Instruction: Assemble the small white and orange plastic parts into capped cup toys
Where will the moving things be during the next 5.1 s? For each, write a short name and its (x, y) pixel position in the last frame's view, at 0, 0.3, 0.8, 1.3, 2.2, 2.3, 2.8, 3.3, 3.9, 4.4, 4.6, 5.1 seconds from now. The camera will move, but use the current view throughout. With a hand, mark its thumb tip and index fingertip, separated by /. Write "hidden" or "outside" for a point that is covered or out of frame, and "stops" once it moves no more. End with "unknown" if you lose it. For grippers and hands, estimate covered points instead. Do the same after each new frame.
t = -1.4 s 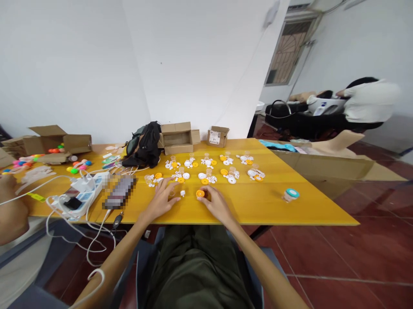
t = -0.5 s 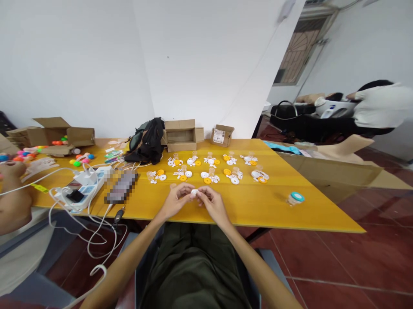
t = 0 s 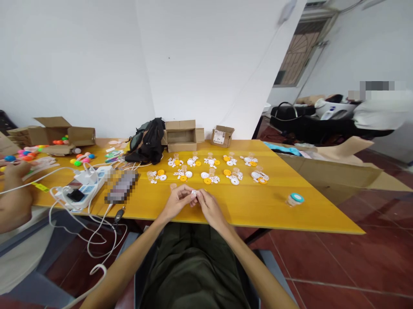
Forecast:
left hand: (198, 197)/(195, 196) (198, 196)/(197, 197) (196, 194)/(195, 195) (178, 196)/(183, 196) (194, 198)/(196, 197) (194, 198)/(197, 198) (193, 197)/(198, 199) (185, 191)/(189, 193) (182, 193)/(186, 190) (181, 197)/(195, 190) (180, 197)/(194, 192) (177, 197)/(186, 191)
right hand: (195, 192)/(196, 202) (196, 191)/(196, 204) (199, 188)/(199, 203) (190, 193)/(195, 201) (190, 195)/(190, 204) (190, 195)/(192, 205) (192, 195)/(192, 206) (189, 198)/(191, 204) (191, 202)/(190, 202) (204, 194)/(197, 187) (202, 195)/(195, 192) (199, 197)/(194, 191)

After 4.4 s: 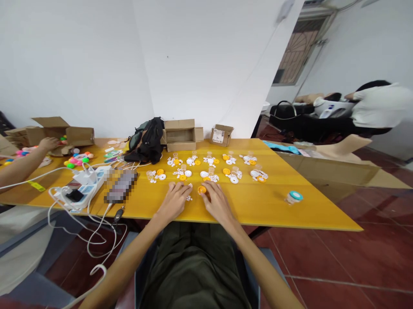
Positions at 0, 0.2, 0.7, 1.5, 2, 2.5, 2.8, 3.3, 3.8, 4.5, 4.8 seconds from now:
left hand: (181, 196)/(195, 189) (180, 196)/(194, 191) (177, 197)/(186, 190) (182, 193)/(188, 183) (192, 198)/(194, 192) (193, 198)/(195, 193) (194, 198)/(196, 195) (193, 198)/(194, 195) (193, 199)/(194, 195) (192, 193)/(193, 187) (194, 194)/(195, 188)
right hand: (204, 193)/(197, 186) (201, 194)/(195, 191) (199, 196)/(193, 191) (196, 196)/(192, 190) (193, 200)/(193, 193) (193, 198)/(192, 192) (193, 197)/(193, 195) (195, 195)/(194, 190) (200, 190)/(197, 187) (199, 188)/(195, 189) (196, 190)/(197, 190)

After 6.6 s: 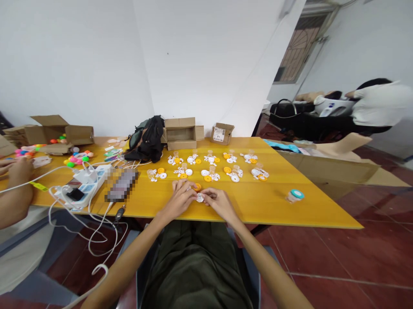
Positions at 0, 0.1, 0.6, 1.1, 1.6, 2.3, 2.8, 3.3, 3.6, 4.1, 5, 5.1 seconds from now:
left hand: (194, 196)/(196, 199) (193, 195)/(196, 198) (192, 195)/(194, 196) (198, 200)/(199, 193) (201, 204)/(201, 199) (200, 204)/(203, 200) (200, 204)/(203, 201) (199, 204)/(206, 198) (201, 206)/(204, 194) (185, 199)/(190, 190) (181, 194)/(186, 193) (181, 193)/(186, 193)
right hand: (199, 195)/(198, 198) (199, 194)/(199, 197) (206, 192)/(203, 195) (205, 196)/(200, 198) (202, 199)/(197, 202) (203, 200)/(199, 204) (205, 199)/(201, 202) (208, 194)/(205, 197) (203, 191)/(201, 194) (196, 192)/(192, 189) (196, 191)/(196, 192) (198, 199)/(199, 199)

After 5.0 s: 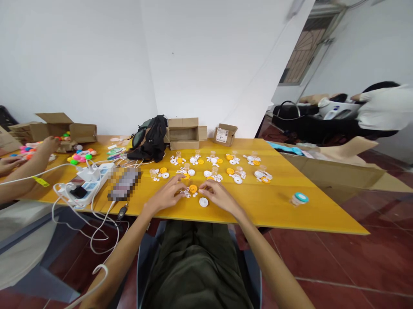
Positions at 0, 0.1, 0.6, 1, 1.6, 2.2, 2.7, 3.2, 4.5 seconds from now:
left hand: (183, 194)/(189, 193) (183, 193)/(188, 193) (184, 191)/(187, 192) (199, 201)/(197, 192) (200, 201)/(199, 197) stops
right hand: (198, 192)/(198, 193) (201, 200)/(201, 200) (204, 201)/(203, 203) (203, 197)/(203, 202) (201, 196)/(200, 201) (202, 199)/(195, 201) (202, 200)/(194, 199) (202, 200)/(195, 199) (206, 194)/(196, 193)

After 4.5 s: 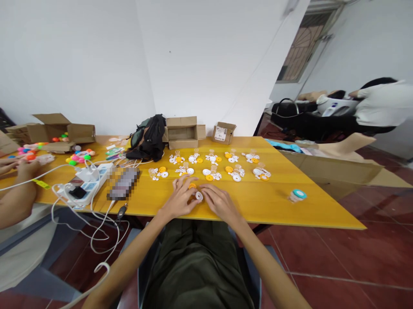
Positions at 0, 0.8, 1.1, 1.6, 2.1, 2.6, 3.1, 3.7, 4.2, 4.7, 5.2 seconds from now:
white disc with center hole: (199, 197) (200, 197) (201, 198) (204, 195) (204, 184) (201, 184) stops
right hand: (204, 193)/(195, 191) (203, 189)/(197, 192) (201, 191)/(201, 197) (203, 192)/(205, 194) (205, 182)/(205, 184) (201, 185)/(198, 186) stops

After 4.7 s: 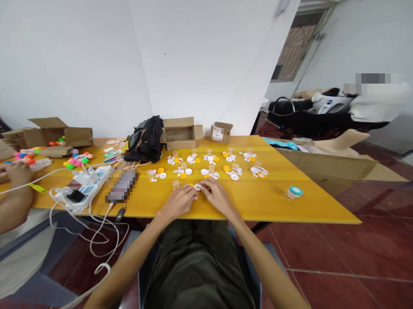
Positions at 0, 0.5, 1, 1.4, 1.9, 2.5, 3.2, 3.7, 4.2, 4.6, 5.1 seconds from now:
orange round cap: (190, 185) (190, 185) (190, 185) (190, 185) (190, 185) (189, 188) (185, 189) (181, 189) (176, 191) stops
small white perforated wheel: hidden hidden hidden hidden (185, 193) (185, 193) (180, 195) (175, 195) (166, 207) (166, 207) (169, 200)
left hand: (194, 196)/(196, 200) (195, 195)/(197, 198) (195, 195)/(198, 195) (195, 195)/(199, 193) (181, 183)/(185, 183) (179, 181)/(182, 183) (177, 179)/(179, 183) (173, 176)/(175, 181) (171, 175)/(169, 185) (170, 176)/(172, 177) (168, 176)/(170, 178)
right hand: (200, 187)/(195, 189) (201, 186)/(195, 189) (201, 186)/(195, 189) (201, 187)/(195, 189) (191, 196)/(188, 186) (185, 203)/(183, 182) (177, 202)/(176, 183) (173, 202)/(173, 188) (167, 202)/(170, 192) (168, 202)/(169, 188) (166, 203)/(167, 186)

